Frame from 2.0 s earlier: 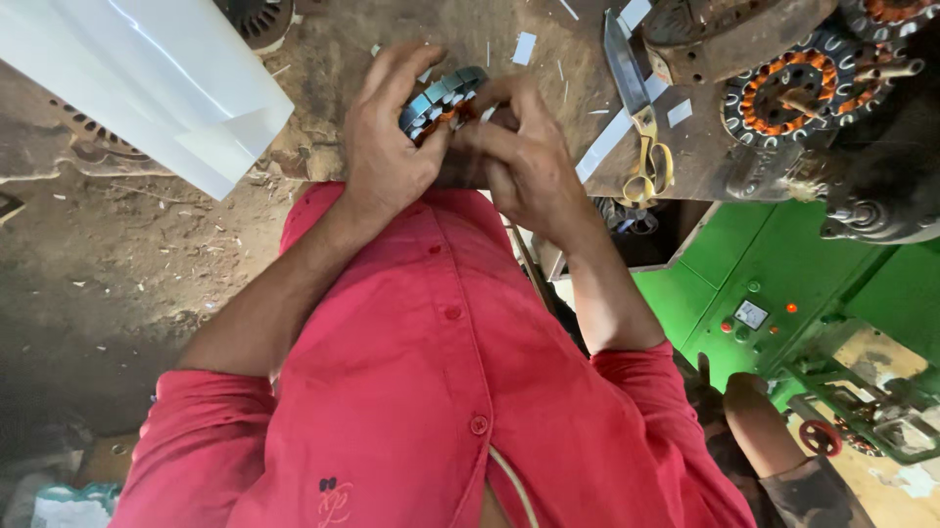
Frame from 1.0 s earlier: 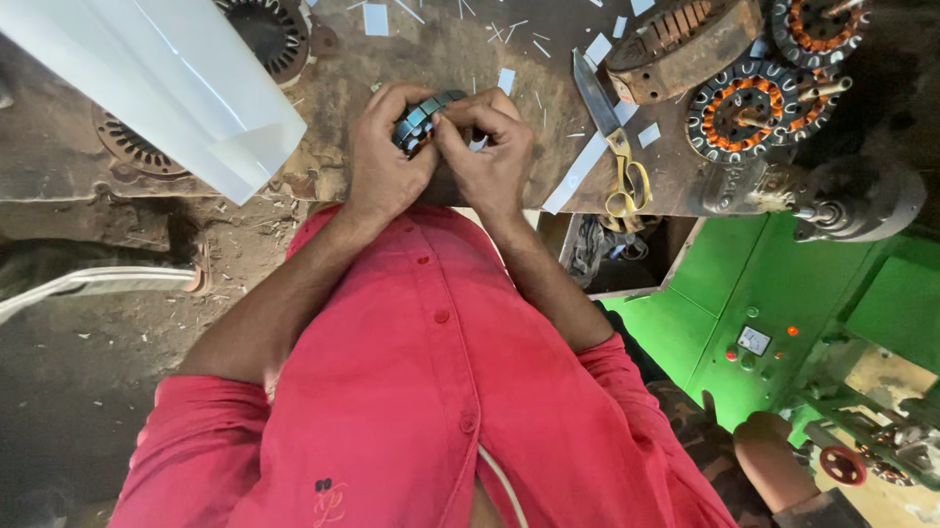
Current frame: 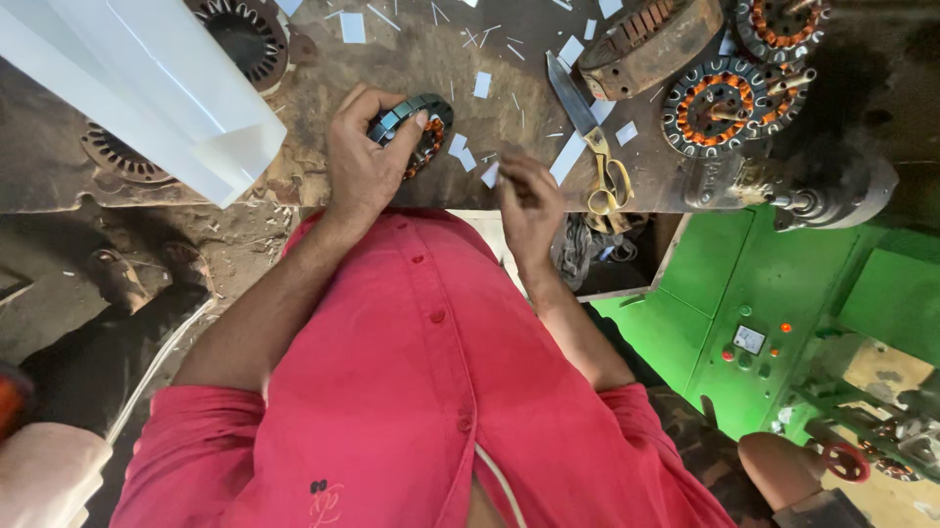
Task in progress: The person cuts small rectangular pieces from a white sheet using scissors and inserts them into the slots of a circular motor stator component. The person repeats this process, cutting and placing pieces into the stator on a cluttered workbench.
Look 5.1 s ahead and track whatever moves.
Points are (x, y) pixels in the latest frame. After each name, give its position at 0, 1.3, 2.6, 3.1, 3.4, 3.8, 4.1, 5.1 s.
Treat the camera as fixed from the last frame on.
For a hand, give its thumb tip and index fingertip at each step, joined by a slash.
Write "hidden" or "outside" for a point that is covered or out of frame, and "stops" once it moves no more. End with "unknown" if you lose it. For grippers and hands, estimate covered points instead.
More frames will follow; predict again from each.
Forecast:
small white piece: (491, 175) (444, 124) hidden hidden hidden hidden hidden hidden
small white piece: (467, 160) hidden (474, 202) (452, 130) (423, 116) (422, 119) hidden hidden
small white piece: (457, 145) (457, 145) (457, 145) (457, 145) (457, 145) (457, 145) (457, 145) (461, 182)
left hand: (419, 116)/(407, 111) (434, 137)/(428, 93) (430, 112)/(414, 111) (434, 136)/(420, 99) (422, 129)/(407, 100) (422, 132)/(409, 105) (417, 126)/(406, 108) (419, 123)/(408, 116)
right hand: (499, 180)/(501, 169) (448, 129)/(448, 129) (475, 222)/(466, 204) (457, 147)/(460, 132) (428, 127)/(429, 120) (429, 130)/(433, 122) (421, 120)/(429, 124) (463, 209)/(461, 189)

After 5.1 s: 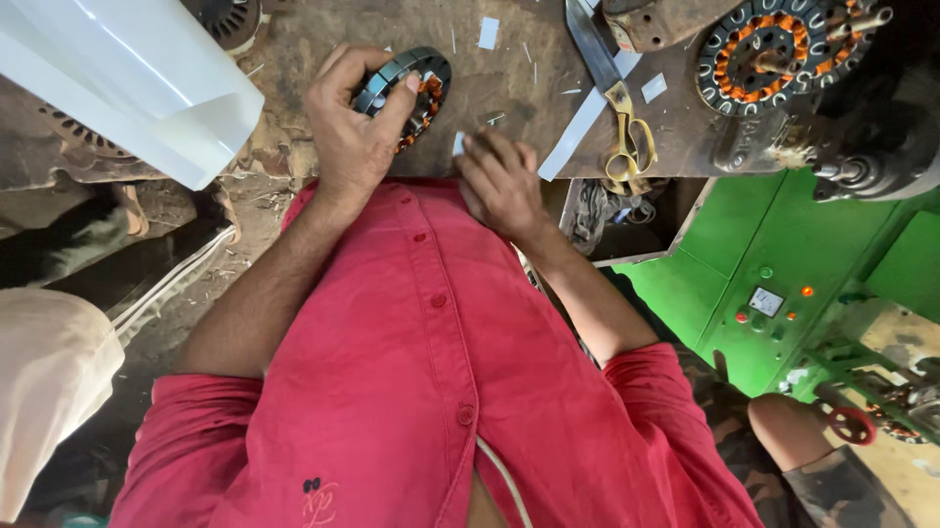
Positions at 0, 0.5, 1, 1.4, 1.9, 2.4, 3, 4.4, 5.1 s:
teal-edged stator with copper windings: (405, 97) (410, 99) (385, 85) (386, 87) (400, 106) (412, 119) (407, 87) (393, 66) (419, 97)
small white piece: (458, 142) (462, 100) (417, 79) hidden hidden hidden hidden hidden hidden
left hand: (406, 80)/(392, 70) (415, 107)/(401, 54) (408, 95)/(389, 62) (414, 91)/(391, 64) (405, 88)/(386, 77) (412, 107)/(402, 45) (412, 85)/(390, 42) (418, 65)/(400, 51) (443, 86)/(415, 19)
right hand: (461, 174)/(458, 152) (464, 119)/(472, 87) (420, 98)/(421, 91) (429, 94)/(433, 72) (567, 115)/(573, 100) (510, 133)/(514, 96) (486, 162)/(478, 151) (528, 62)/(526, 52) (576, 84)/(553, 41)

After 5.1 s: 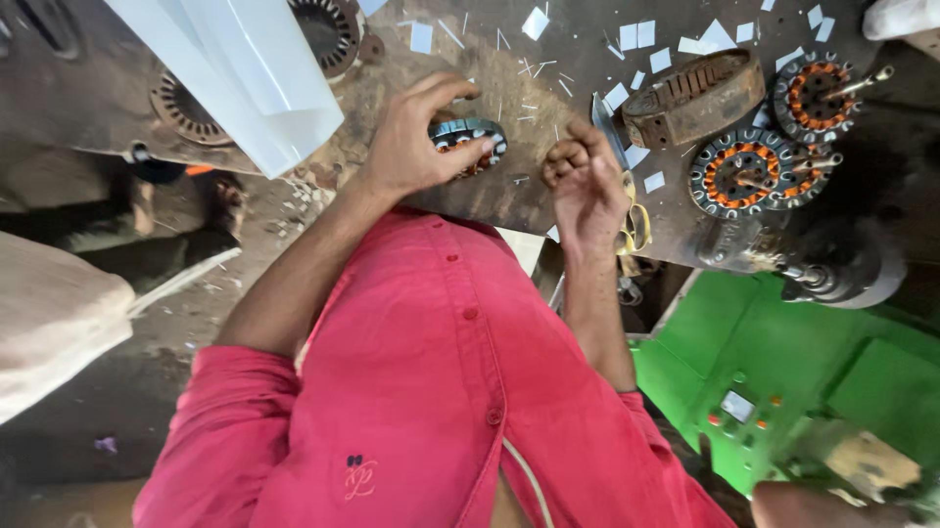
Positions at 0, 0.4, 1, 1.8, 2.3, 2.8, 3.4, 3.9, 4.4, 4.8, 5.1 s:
teal-edged stator with copper windings: (468, 145) (398, 161) (398, 161) (398, 161) (398, 161) hidden hidden hidden hidden hidden (449, 188)
brass-handled scissors: (621, 169) (621, 169) (621, 169) (621, 169) (612, 164) (599, 242) (510, 272) (507, 271) (509, 271) (603, 196) (615, 207)
long white strip: (557, 232) (557, 232) (575, 212) (524, 212) (519, 200) (521, 194) (518, 188) (517, 188) (520, 181) (560, 195) (560, 195)
small white piece: hidden hidden (395, 264) (472, 230) (470, 230) (471, 220) (468, 215) (465, 215) (467, 214) (488, 207) (488, 207)
left hand: (486, 143)/(474, 90) (373, 156)/(367, 144) (409, 261)/(411, 254) (473, 228)/(470, 217) (469, 228)/(464, 219) (469, 220)/(466, 212) (466, 214)/(458, 204) (463, 213)/(457, 202) (467, 211)/(461, 201) (443, 192)/(432, 176) (433, 194)/(429, 153)
right hand: (592, 160)/(575, 127) (556, 225)/(561, 207) (548, 247)/(556, 219) (503, 257)/(504, 215) (619, 240)/(631, 214) (618, 289)/(606, 301) (529, 309)/(522, 319) (525, 309)/(522, 318) (510, 311)/(529, 319) (584, 255)/(599, 246) (498, 266)/(516, 220)

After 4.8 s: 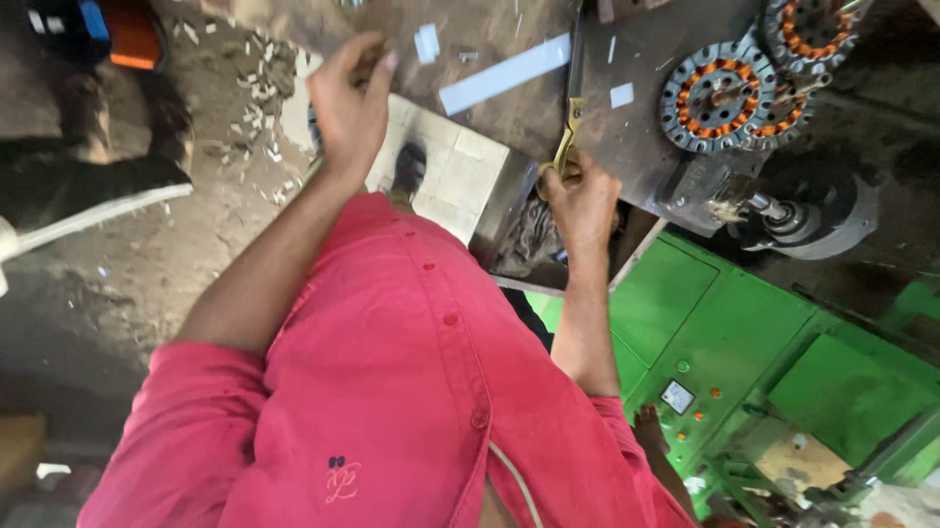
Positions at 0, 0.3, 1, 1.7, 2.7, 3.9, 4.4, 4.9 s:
small white piece: (425, 47) (425, 47) (425, 47) (425, 47) hidden (461, 18) hidden hidden
left hand: (393, 52)/(381, 28) (375, 28)/outside (442, 32)/outside (433, 15)/outside (445, 4)/outside outside outside outside
right hand: (543, 167)/(560, 159) (446, 157)/(473, 96) (487, 121)/(501, 110) (453, 18)/(458, 11) (458, 28)/(472, 19) (461, 48)/(469, 35) outside outside/(503, 0)

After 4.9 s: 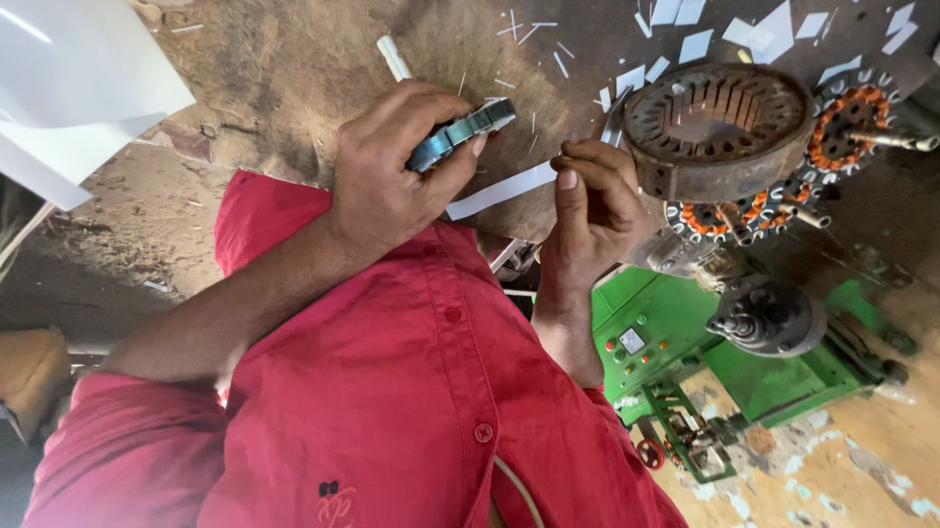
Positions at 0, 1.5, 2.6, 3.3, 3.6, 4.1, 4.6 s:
teal-edged stator with copper windings: (461, 133) (574, 516) (724, 370) (779, 388) (780, 380) (813, 383) (813, 383)
left hand: (481, 133)/(467, 106) (539, 452)/(548, 440) (543, 376)/(549, 369) (652, 374)/(660, 370) (653, 366)/(659, 361) (637, 362)/(644, 348) (574, 339)/(577, 321)
right hand: (563, 162)/(561, 160) (513, 407)/(538, 411) (672, 321)/(704, 349) (714, 328)/(728, 343) (709, 323)/(736, 337) (643, 270)/(656, 253) outside

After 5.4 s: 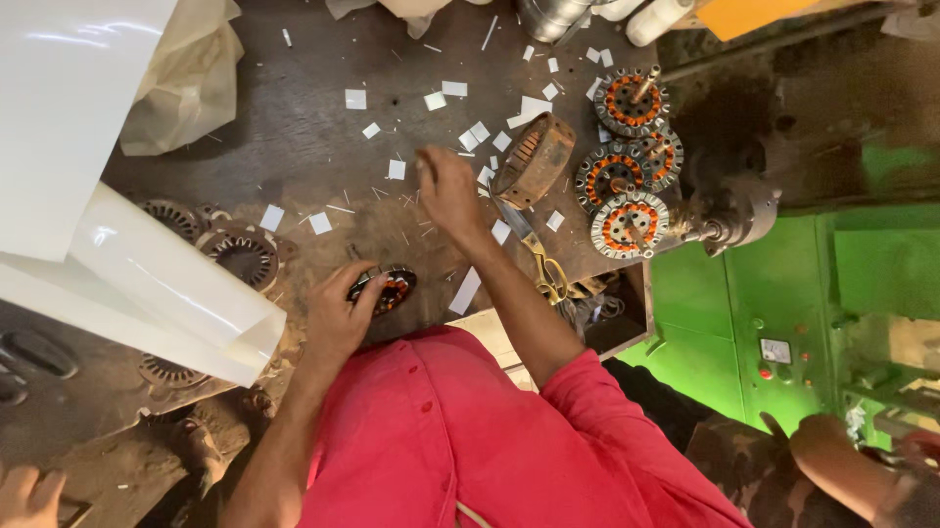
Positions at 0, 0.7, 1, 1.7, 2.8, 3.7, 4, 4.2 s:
dark stator with copper windings: (380, 289) (382, 289) (383, 287) (394, 274) (400, 284) stops
brass-handled scissors: (535, 246) (535, 246) (535, 246) (535, 246) (542, 282) (453, 288) stops
small white piece: (397, 170) (397, 170) (396, 203) (428, 220) (393, 235) (401, 223) stops
small white piece: (435, 101) (449, 186) (431, 166) stops
left hand: (381, 278)/(373, 266) (386, 281)/(372, 261) (393, 289)/(379, 263) (410, 281)/(395, 249) (393, 241)/(388, 226) (400, 227)/(396, 211) stops
right hand: (423, 164)/(421, 152) (450, 222)/(438, 200) (398, 210)/(397, 191) (432, 243)/(431, 225) (543, 312)/(547, 320) (473, 323)/(465, 323) (469, 325)/(467, 324) (464, 327)/(468, 324)

